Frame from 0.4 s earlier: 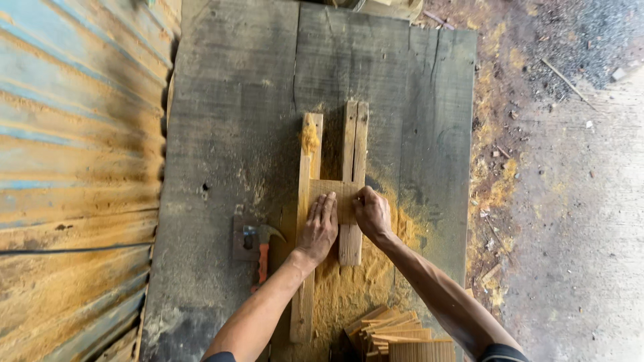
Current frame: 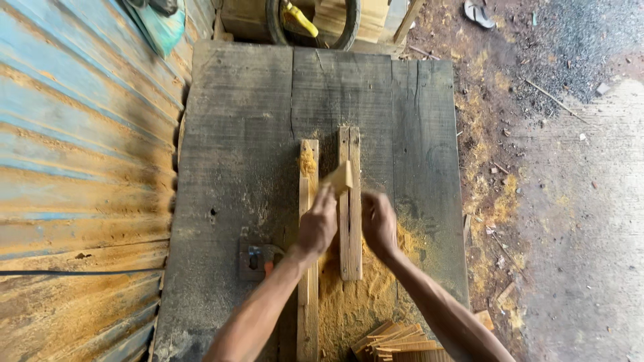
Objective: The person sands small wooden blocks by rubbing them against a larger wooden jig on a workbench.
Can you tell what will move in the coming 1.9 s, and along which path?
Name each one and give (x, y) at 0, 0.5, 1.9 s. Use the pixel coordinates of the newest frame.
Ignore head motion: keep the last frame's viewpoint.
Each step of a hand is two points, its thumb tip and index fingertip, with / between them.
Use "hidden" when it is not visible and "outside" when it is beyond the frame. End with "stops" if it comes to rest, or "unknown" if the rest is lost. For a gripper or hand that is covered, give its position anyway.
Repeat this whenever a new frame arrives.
small flat wooden block: (336, 180) (337, 265) (437, 318)
left hand: (332, 214)/(330, 198) (346, 293)/(346, 261) (391, 314)/(393, 290)
right hand: (368, 205)/(363, 197) (354, 266)/(349, 263) (478, 319)/(473, 296)

